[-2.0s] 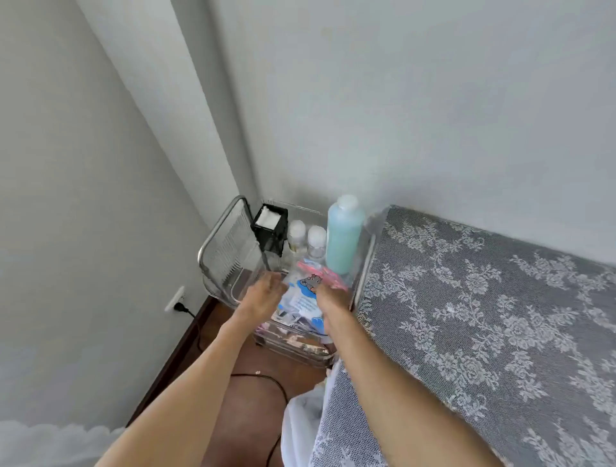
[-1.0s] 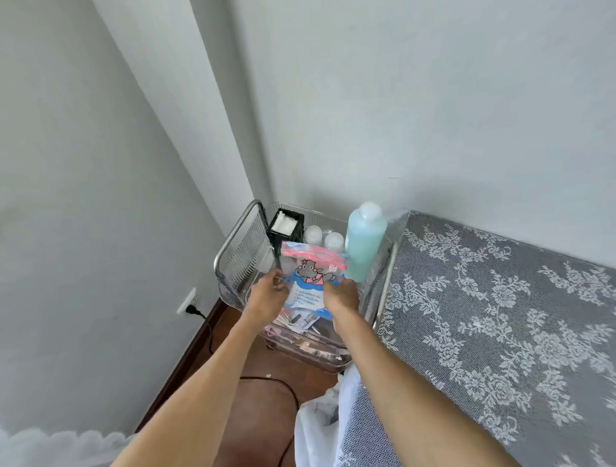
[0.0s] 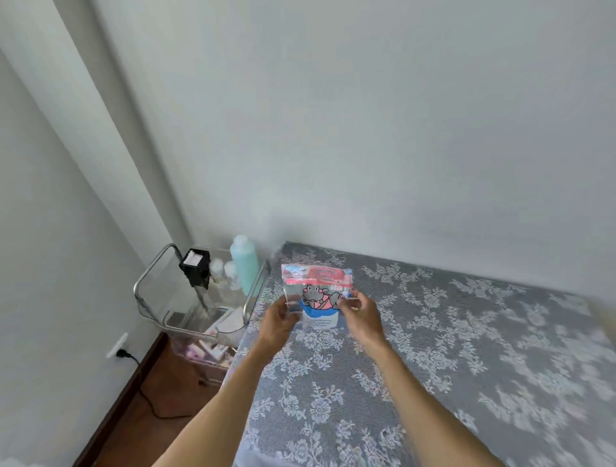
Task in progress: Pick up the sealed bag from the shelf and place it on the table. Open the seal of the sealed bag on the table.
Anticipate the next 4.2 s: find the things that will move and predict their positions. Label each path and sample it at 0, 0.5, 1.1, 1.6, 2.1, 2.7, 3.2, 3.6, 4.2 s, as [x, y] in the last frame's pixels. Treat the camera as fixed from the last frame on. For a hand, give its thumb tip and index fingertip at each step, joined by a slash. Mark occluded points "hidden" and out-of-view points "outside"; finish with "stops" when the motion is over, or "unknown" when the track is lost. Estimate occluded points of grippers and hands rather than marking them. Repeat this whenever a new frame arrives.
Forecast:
clear zip bag with pink top and hippo print: [318, 297] [396, 368] [396, 380] [392, 382] [396, 385] [396, 390] [394, 387] [397, 383] [403, 373]
left hand: [295, 317]/[301, 303] [374, 379]/[376, 369] [369, 382]/[374, 376] [358, 380]/[364, 379] [355, 377]/[370, 381] [365, 371]/[370, 382] [367, 374]/[364, 374] [366, 370]/[363, 368] [371, 363]/[375, 359]
right hand: [338, 300]/[342, 299] [417, 384]/[419, 372] [441, 371]/[421, 383] [436, 365]/[424, 391] [435, 375]/[425, 391] [431, 386]/[425, 396] [433, 393]/[425, 387] [429, 388]/[422, 384] [441, 373]/[429, 381]

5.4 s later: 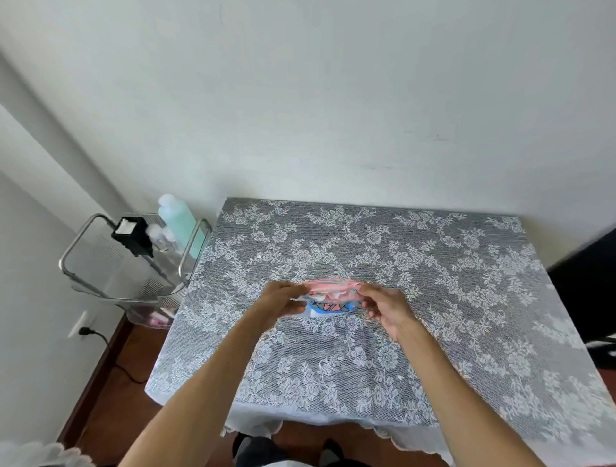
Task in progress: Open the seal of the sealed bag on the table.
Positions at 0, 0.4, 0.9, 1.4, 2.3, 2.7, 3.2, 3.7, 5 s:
clear zip bag with pink top and hippo print: [329, 299] [326, 297] [322, 302] [324, 296] [336, 283] [330, 289] [330, 298] [328, 289] [331, 298]
left hand: [306, 291]/[304, 297] [303, 286]/[298, 289] [294, 292]/[297, 288] [294, 283]/[298, 277] [313, 281]/[311, 278] [305, 282]/[304, 278] [303, 287]/[302, 284] [304, 289]/[305, 288] [307, 281]/[305, 276]
right hand: [356, 294]/[359, 294] [358, 293]/[361, 288] [354, 308]/[354, 298] [356, 293]/[352, 288] [357, 288]/[365, 278] [357, 285]/[360, 284] [365, 289]/[362, 282] [355, 290]/[352, 280] [357, 278]/[357, 272]

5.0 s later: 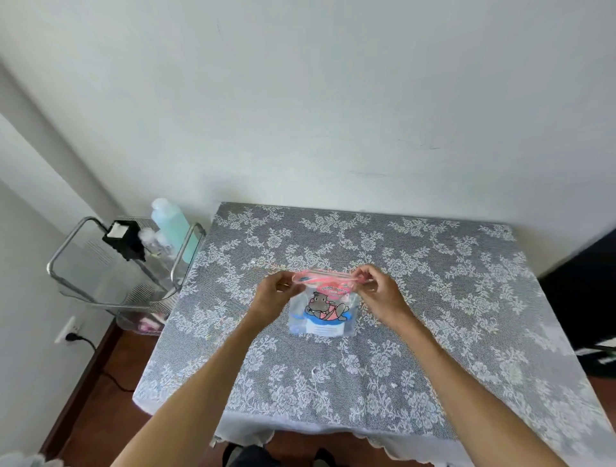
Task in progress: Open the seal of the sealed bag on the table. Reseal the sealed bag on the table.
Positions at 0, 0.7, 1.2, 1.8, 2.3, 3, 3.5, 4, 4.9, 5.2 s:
clear zip bag with pink top and hippo print: [324, 304] [324, 335] [326, 338] [320, 343] [326, 321] [328, 308] [323, 315] [323, 318] [325, 308] [322, 305]
left hand: [301, 288]/[299, 282] [286, 297]/[291, 304] [304, 307]/[303, 303] [288, 302]/[286, 311] [295, 291]/[290, 294] [302, 290]/[296, 291] [299, 283]/[299, 292] [297, 295]/[301, 293] [292, 298]/[301, 288] [285, 283]/[291, 281]
right hand: [351, 284]/[351, 278] [339, 318]/[341, 322] [348, 312]/[344, 310] [352, 313]/[352, 316] [350, 305]/[356, 305] [355, 297]/[357, 294] [353, 295]/[351, 288] [348, 302]/[344, 300] [358, 292]/[355, 291] [355, 290]/[352, 291]

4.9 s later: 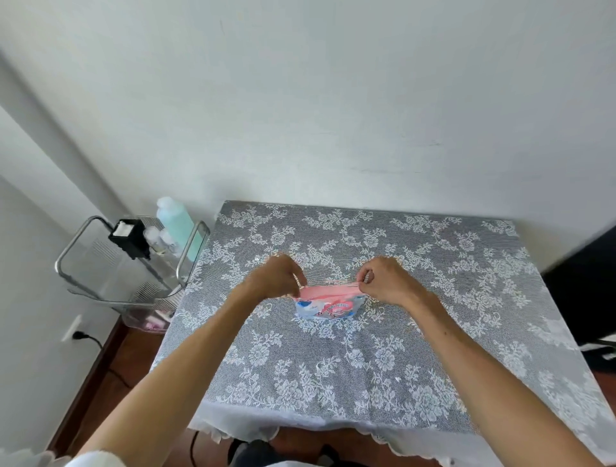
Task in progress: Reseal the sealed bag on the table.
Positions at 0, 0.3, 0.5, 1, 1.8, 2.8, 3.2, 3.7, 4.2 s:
left hand: [296, 293]/[305, 284] [290, 278]/[295, 276] [289, 278]/[294, 277] [309, 281]/[307, 278] [331, 269]/[326, 249] [310, 278]/[309, 274] [312, 277]/[307, 266] [305, 267]/[312, 270] [301, 249]/[309, 252]
right hand: [362, 287]/[359, 286] [359, 285]/[356, 286] [350, 278]/[349, 279] [349, 284]/[350, 284] [350, 285]/[351, 291] [357, 283]/[355, 284] [361, 276]/[357, 281] [370, 266]/[360, 281] [366, 260]/[358, 275]

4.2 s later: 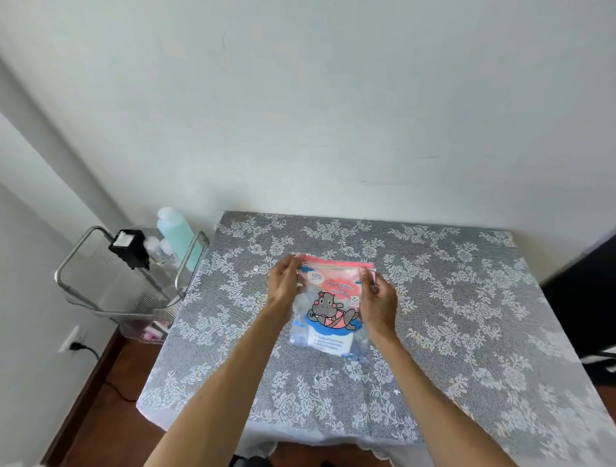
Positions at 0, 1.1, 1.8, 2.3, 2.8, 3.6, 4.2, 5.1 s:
clear zip bag with pink top and hippo print: [332, 307] [335, 293] [327, 298] [323, 320] [323, 314] [332, 312] [329, 321] [331, 309]
left hand: [299, 259]/[307, 262] [299, 257]/[309, 266] [294, 260]/[303, 268] [300, 286]/[304, 287] [296, 282]/[302, 290] [302, 290]/[308, 295] [303, 298]/[309, 297] [300, 278]/[308, 281]
right hand: [363, 271]/[355, 286] [370, 259]/[355, 262] [366, 264]/[356, 268] [363, 289]/[354, 294] [355, 289]/[352, 286] [369, 280]/[360, 280] [356, 290]/[358, 291] [362, 286]/[358, 291]

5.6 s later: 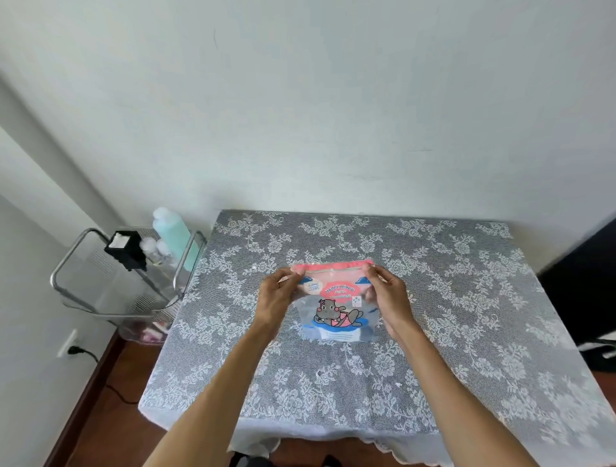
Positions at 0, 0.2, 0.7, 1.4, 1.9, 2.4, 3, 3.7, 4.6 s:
left hand: [302, 274]/[303, 278] [301, 277]/[301, 282] [301, 276]/[303, 282] [296, 268]/[298, 278] [306, 273]/[309, 277] [311, 274]/[312, 281] [325, 281]/[323, 283] [329, 286]/[327, 289] [314, 284]/[309, 291]
right hand: [366, 270]/[360, 272] [365, 272]/[363, 275] [369, 273]/[365, 279] [368, 269]/[362, 273] [349, 270]/[348, 272] [350, 274]/[351, 276] [345, 281]/[347, 281] [339, 282]/[340, 279] [345, 285]/[346, 285]

